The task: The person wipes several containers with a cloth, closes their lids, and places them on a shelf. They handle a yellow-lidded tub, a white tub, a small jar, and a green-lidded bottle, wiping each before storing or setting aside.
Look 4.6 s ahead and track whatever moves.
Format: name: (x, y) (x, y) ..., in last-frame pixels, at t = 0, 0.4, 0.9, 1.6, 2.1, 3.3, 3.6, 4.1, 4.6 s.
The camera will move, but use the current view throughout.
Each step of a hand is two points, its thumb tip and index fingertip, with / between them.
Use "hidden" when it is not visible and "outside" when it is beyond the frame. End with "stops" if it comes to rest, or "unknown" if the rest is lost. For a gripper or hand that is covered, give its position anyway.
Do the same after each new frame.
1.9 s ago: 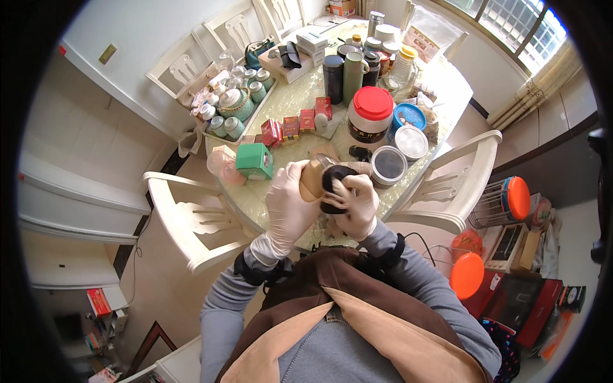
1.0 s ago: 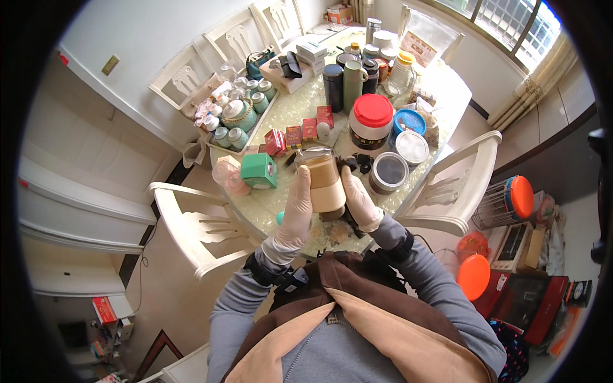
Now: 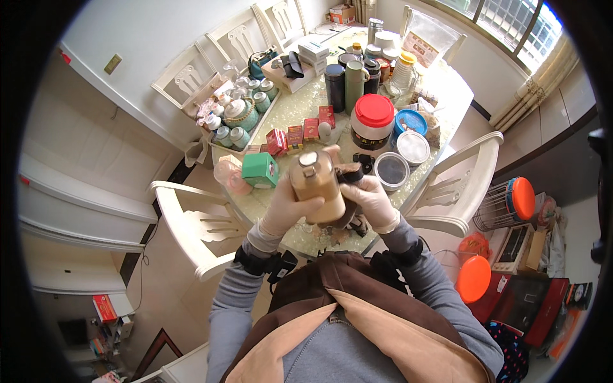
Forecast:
cream toothpick holder body: (323, 196) (313, 178) (315, 169) (326, 181) (327, 175) (312, 174) (321, 178) (321, 175) (315, 168)
clear plastic toothpick holder cover: (311, 170) (300, 154) (305, 148) (315, 158) (322, 151) (306, 144) (312, 150) (311, 150) (307, 145)
brown cloth with black trim: (347, 191) (351, 175) (335, 180) (344, 194) (342, 168) (328, 186) (344, 179) (344, 190) (340, 186)
left hand: (328, 193)/(329, 153) (290, 161)/(294, 147) (296, 154)/(311, 145) (328, 180)/(327, 151) (320, 158)/(319, 145) (295, 163)/(299, 145) (299, 162)/(303, 147) (295, 157)/(314, 146) (291, 155)/(305, 142)
right hand: (340, 188)/(331, 186) (353, 182)/(350, 157) (330, 201)/(323, 178) (339, 194)/(337, 187) (338, 190)/(346, 149) (319, 188)/(319, 160) (346, 167)/(337, 152) (341, 174)/(336, 156) (335, 181)/(334, 158)

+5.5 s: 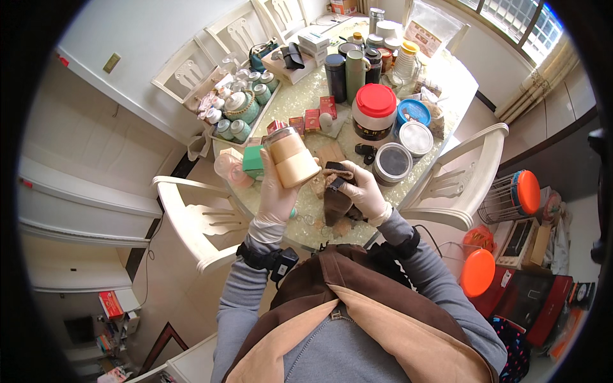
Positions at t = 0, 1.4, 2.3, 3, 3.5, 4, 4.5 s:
cream toothpick holder body: (295, 165) (347, 189) (306, 187) (309, 218) (296, 222) (300, 225) (312, 242)
clear plastic toothpick holder cover: (283, 144) (379, 140) (360, 164) (315, 174) (298, 177) (304, 183) (320, 202)
brown cloth with black trim: (336, 193) hidden (346, 208) (346, 208) (341, 203) (344, 218) (336, 173)
left hand: (263, 154)/(294, 145) (367, 207)/(340, 157) (325, 209)/(310, 164) (316, 242)/(325, 200) (305, 246)/(311, 203) (307, 242)/(313, 207) (312, 261)/(326, 225)
right hand: (333, 186)/(328, 171) (377, 160)/(362, 107) (368, 163)/(335, 167) (346, 173)/(337, 184) (357, 200)/(362, 198) (356, 196)/(344, 206) (348, 195)/(345, 187)

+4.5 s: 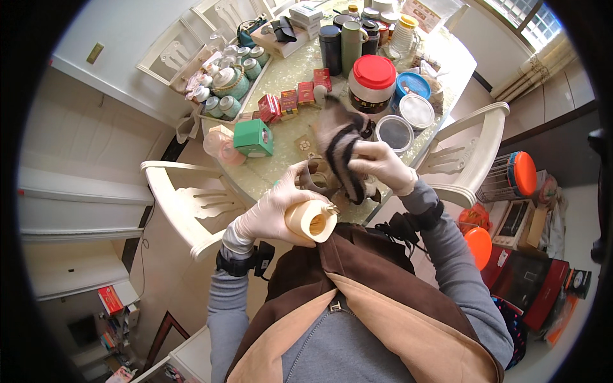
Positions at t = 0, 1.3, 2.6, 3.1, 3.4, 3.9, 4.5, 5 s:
brown cloth with black trim: (341, 144) (331, 172) (323, 167) (346, 171) (337, 170) (350, 192) stops
right hand: (349, 169)/(344, 161) (342, 173)/(335, 162) (325, 178)/(332, 166) (342, 159)/(337, 159) (336, 161)/(340, 166) (327, 170)/(323, 163) (328, 169)/(326, 165) (326, 168)/(321, 164)

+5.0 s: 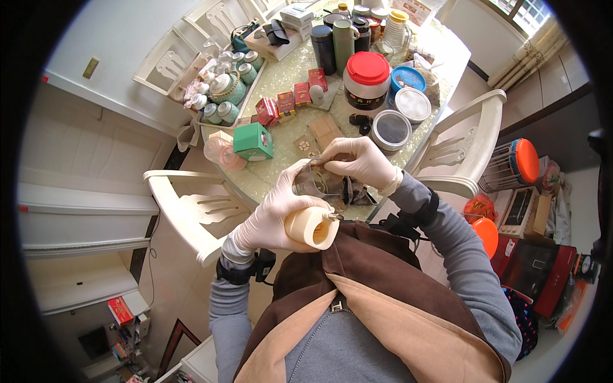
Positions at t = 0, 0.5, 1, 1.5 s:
cream toothpick holder body: (312, 228) (306, 214) (283, 180) (275, 185)
clear plastic toothpick holder cover: (317, 182) (315, 172) (271, 143) (286, 151)
left hand: (315, 245)/(326, 206) (314, 239)/(322, 195) (302, 198)/(285, 160) (285, 199)/(281, 161)
right hand: (325, 166)/(320, 162) (330, 148)/(324, 155) (339, 167)/(337, 160) (308, 162)/(290, 116)

